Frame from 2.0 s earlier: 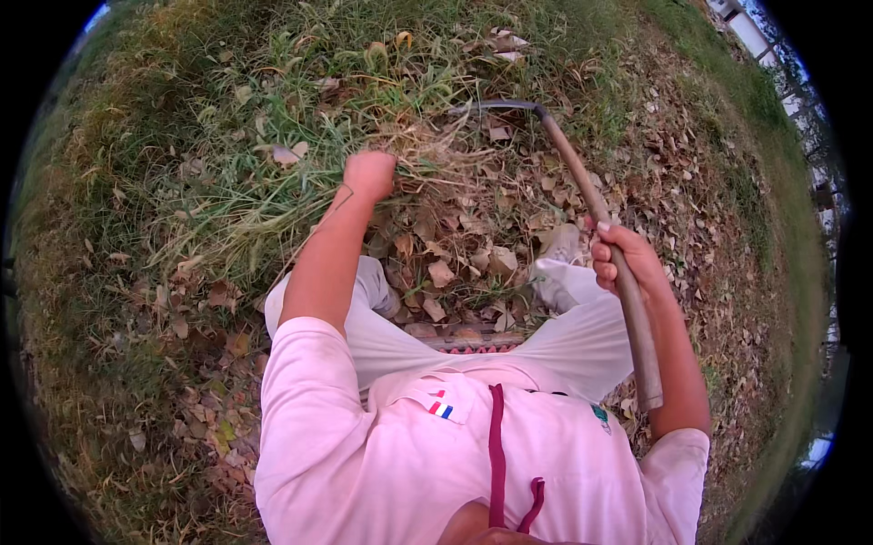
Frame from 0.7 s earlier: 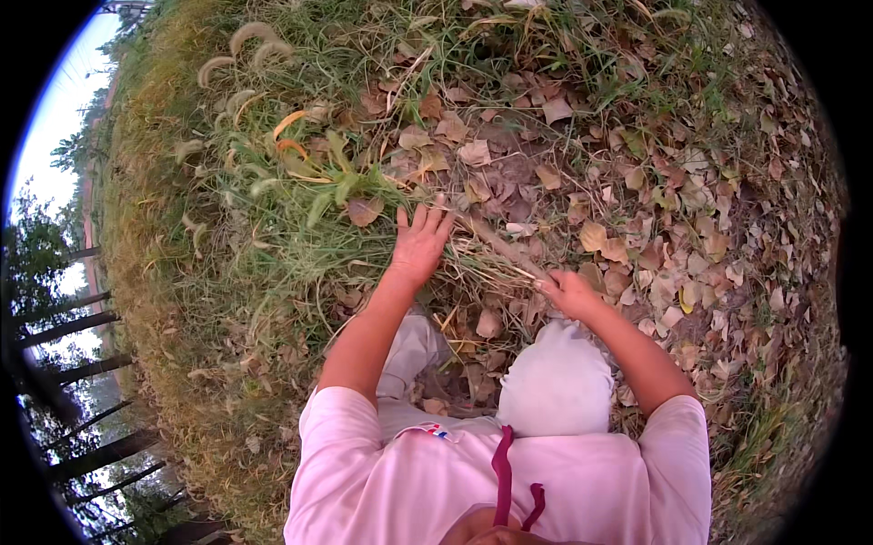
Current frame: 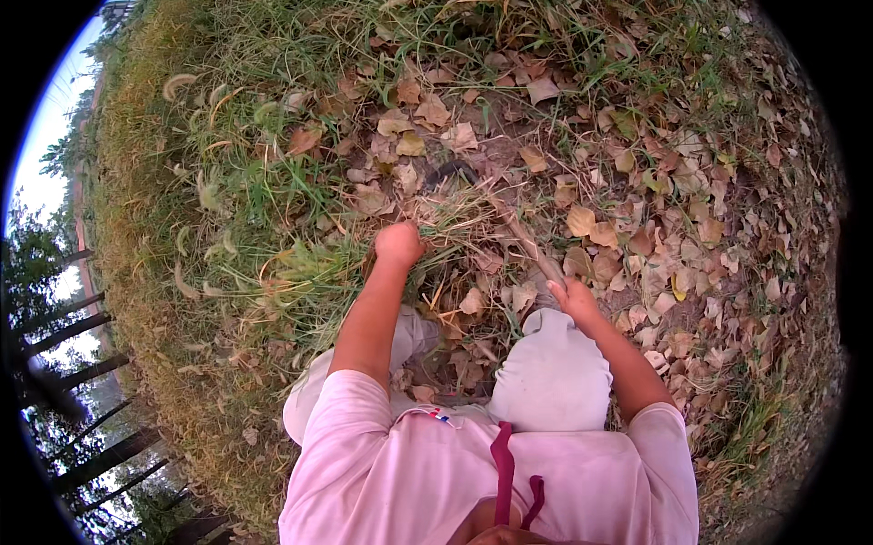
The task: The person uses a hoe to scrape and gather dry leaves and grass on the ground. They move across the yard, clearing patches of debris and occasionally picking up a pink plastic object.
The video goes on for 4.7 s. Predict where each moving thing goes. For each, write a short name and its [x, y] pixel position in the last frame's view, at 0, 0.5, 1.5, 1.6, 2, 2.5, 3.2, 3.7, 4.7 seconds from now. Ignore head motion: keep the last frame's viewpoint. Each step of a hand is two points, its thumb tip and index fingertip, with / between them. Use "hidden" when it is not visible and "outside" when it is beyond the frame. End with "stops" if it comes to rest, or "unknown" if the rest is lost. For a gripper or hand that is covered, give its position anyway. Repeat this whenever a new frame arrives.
wooden-handled sickle: [518, 229] [547, 227] [554, 265] [548, 255] [589, 254] [651, 334] [654, 348] [696, 368] [415, 369]
bundle of cut grass: [379, 248] [391, 272] [388, 297] [394, 298] [379, 279] [209, 325] [221, 287] hidden hidden
left hand: [424, 252]/[409, 241] [424, 279]/[414, 258] [423, 300]/[418, 289] [430, 302]/[425, 289] [390, 301]/[380, 287] [165, 335]/[180, 326] [237, 316]/[204, 299] outside [348, 375]/[349, 364]
right hand: [550, 287]/[560, 291] [584, 330]/[583, 335] [595, 348]/[600, 350] [591, 342]/[596, 343] [597, 345]/[597, 353] [625, 397]/[617, 405] [624, 406]/[616, 409] [637, 437]/[632, 430] [436, 396]/[444, 393]

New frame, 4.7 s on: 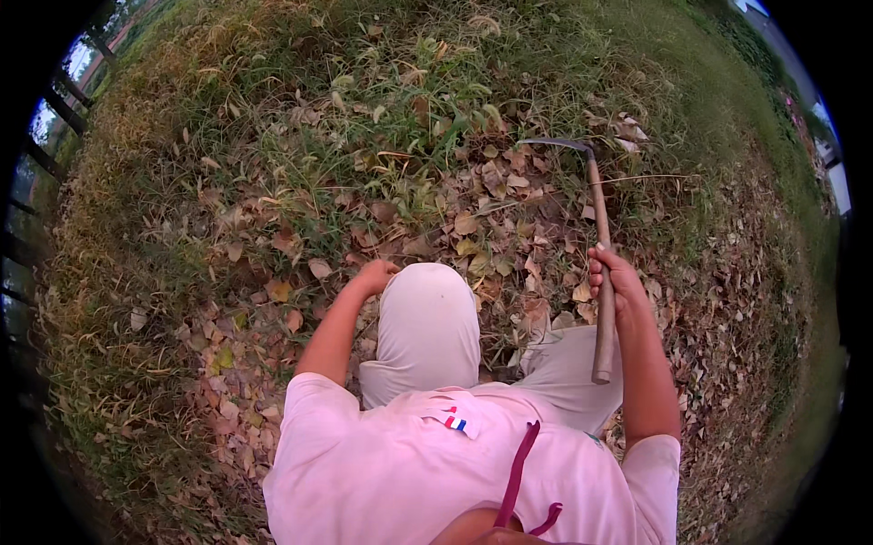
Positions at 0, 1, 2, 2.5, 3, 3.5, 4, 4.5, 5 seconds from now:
wooden-handled sickle: [602, 225] [488, 206] [470, 205] [409, 164] [387, 215] [441, 213] [449, 246] [421, 184] [394, 190]
bundle of cut grass with dry leaves: hidden [348, 222] [359, 264] [356, 252] [316, 223] [333, 228] [331, 311] [302, 288] [316, 259]
left hand: [403, 277]/[400, 273] [396, 232]/[390, 211] [367, 265]/[363, 271] [360, 266]/[356, 256] [342, 216]/[340, 201] [335, 225]/[336, 224] [336, 314]/[333, 313] [307, 298]/[304, 299] [321, 264]/[319, 259]
right hand: [599, 248]/[594, 255] [498, 245]/[502, 252] [498, 261]/[501, 264] [415, 198]/[421, 202] [412, 243]/[418, 248] [467, 255]/[474, 255] [488, 303]/[496, 306] [450, 263]/[457, 263] [412, 235]/[418, 237]

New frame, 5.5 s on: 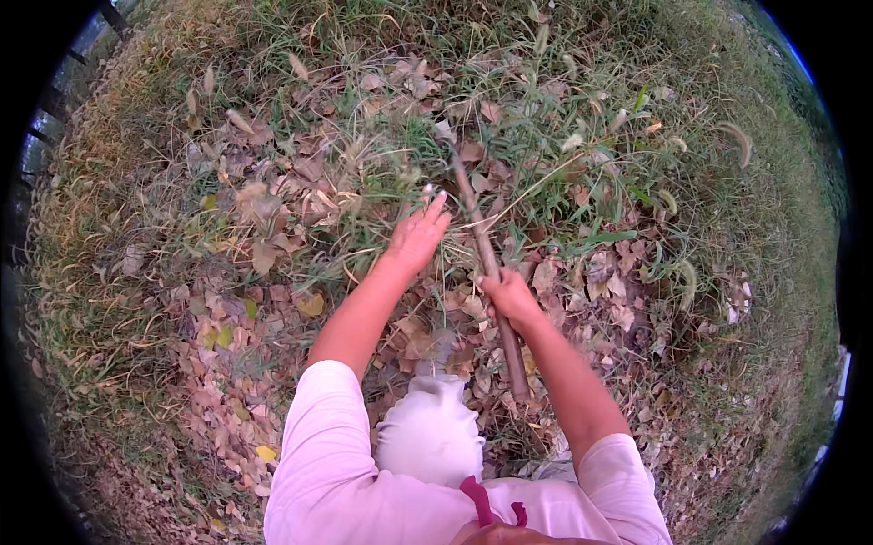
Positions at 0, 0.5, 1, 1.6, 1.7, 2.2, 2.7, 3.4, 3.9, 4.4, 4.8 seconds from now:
wooden-handled sickle: [482, 238] [496, 236] [515, 342] [497, 297] [509, 344] [490, 257] [484, 309] [440, 325] [426, 297] [440, 280] [488, 343]
bundle of cut grass with dry leaves: [389, 232] [398, 233] [383, 254] [375, 250] [367, 270] [380, 285] [368, 305] [349, 307] [354, 320] [346, 283] [351, 323]
left hand: [433, 232]/[446, 215] [391, 230]/[392, 229] [379, 251]/[378, 246] [365, 252]/[366, 249] [357, 264]/[358, 260] [373, 288]/[373, 281] [365, 313]/[364, 305] [360, 295]/[371, 256] [374, 317]/[336, 289] [329, 281]/[330, 279] [328, 316]/[328, 308]
right hand: [486, 282]/[490, 286] [497, 295]/[503, 293] [529, 413]/[535, 409] [513, 360]/[520, 353] [536, 396]/[542, 388] [500, 329]/[508, 325] [516, 383]/[522, 377] [480, 380]/[483, 369] [483, 368]/[488, 361] [482, 343]/[485, 336] [549, 404]/[552, 397]

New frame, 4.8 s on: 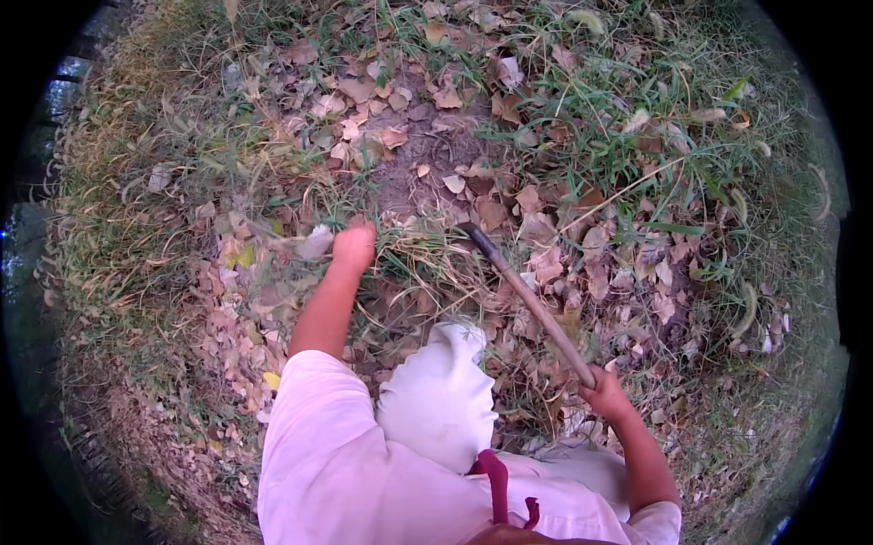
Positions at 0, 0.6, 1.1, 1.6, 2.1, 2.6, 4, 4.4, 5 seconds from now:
wooden-handled sickle: [532, 302] [446, 254] [416, 310] [462, 200] [337, 178] [340, 224] [478, 277] [536, 249] [537, 252]
bundle of cut grass with dry leaves: [389, 248] [361, 283] [325, 347] [293, 281] [317, 279] [306, 255] [362, 325] [355, 309] [368, 264]
left hand: [365, 237]/[367, 228] [350, 284]/[343, 279] [328, 393]/[324, 387] [278, 291]/[274, 288] [296, 273]/[299, 254] [284, 248]/[268, 235] [351, 360]/[344, 331] [388, 349]/[362, 295] [371, 282]/[340, 247]
right hand: [578, 388]/[583, 380] [508, 338]/[514, 325] [514, 411]/[526, 402] [508, 377]/[520, 358] [366, 263]/[379, 262] [429, 320]/[436, 309] [563, 398]/[574, 391] [570, 394]/[577, 392] [558, 385]/[565, 387]

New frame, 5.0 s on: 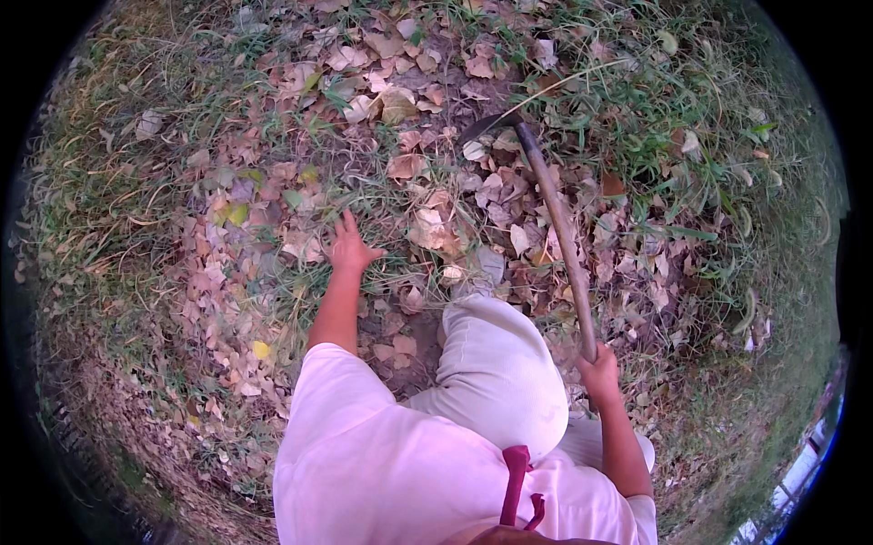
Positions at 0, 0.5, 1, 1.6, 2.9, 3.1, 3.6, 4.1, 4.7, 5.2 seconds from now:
wooden-handled sickle: [562, 229] [545, 228] [501, 241] [506, 224] [769, 347] [777, 405] [699, 471] [618, 503] [614, 479] [618, 431]
bundle of cut grass with dry leaves: [382, 232] [359, 297] [350, 302] [362, 262] [318, 344] [278, 378] [820, 397] [729, 390] [672, 388] [672, 404]
left hand: [384, 251]/[351, 212] [363, 334]/[351, 322] [355, 342]/[342, 320] [355, 289]/[338, 279] [314, 360]/[310, 344] [230, 390]/[227, 348] [777, 435]/[805, 375] [712, 396]/[725, 383] [660, 401]/[662, 401] [655, 421]/[659, 431]
right hand: [579, 357]/[586, 358] [571, 364]/[576, 361] [562, 353]/[571, 343] [566, 347]/[575, 340] [689, 468]/[696, 467] [682, 493]/[687, 494] [617, 512]/[619, 510] [593, 495]/[586, 497] [590, 477]/[585, 479] [589, 462]/[581, 463]

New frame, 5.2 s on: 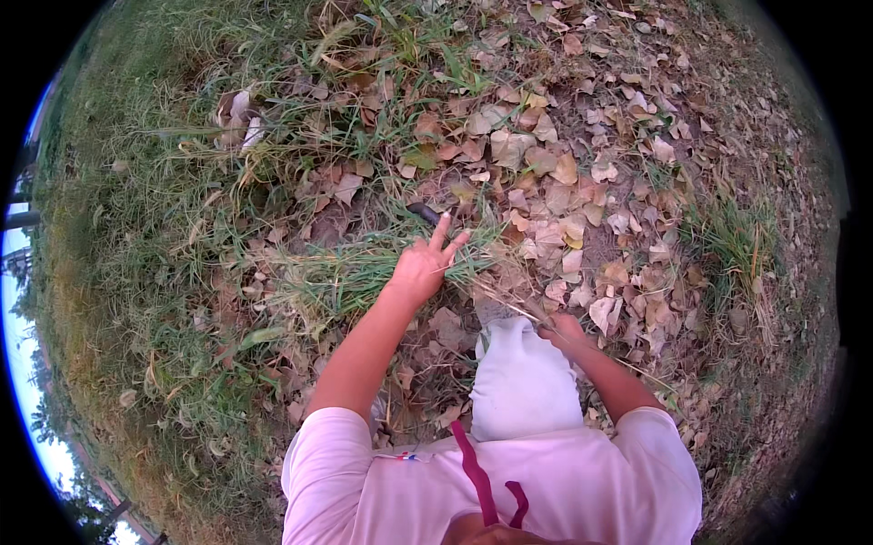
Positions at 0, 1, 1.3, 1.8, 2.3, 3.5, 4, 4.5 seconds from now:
wooden-handled sickle: [494, 272] [520, 238] [473, 233] [510, 242] [455, 206] [502, 124] [507, 186] [557, 240]
bundle of cut grass with dry leaves: [389, 270] [382, 301] [375, 317] [385, 260] [365, 263] [364, 172] [374, 135] [371, 159]
left hand: [433, 269]/[455, 231] [401, 315]/[388, 313] [402, 324]/[393, 312] [418, 268]/[432, 226] [392, 276]/[381, 260] [401, 177]/[407, 156] [408, 153]/[408, 128] [405, 178]/[396, 163]
right hand: [537, 332]/[546, 329] [547, 326]/[556, 331] [515, 298]/[523, 300] [547, 328]/[553, 330] [509, 277]/[517, 277] [517, 188]/[525, 194] [543, 240]/[550, 243] [575, 306]/[579, 305]

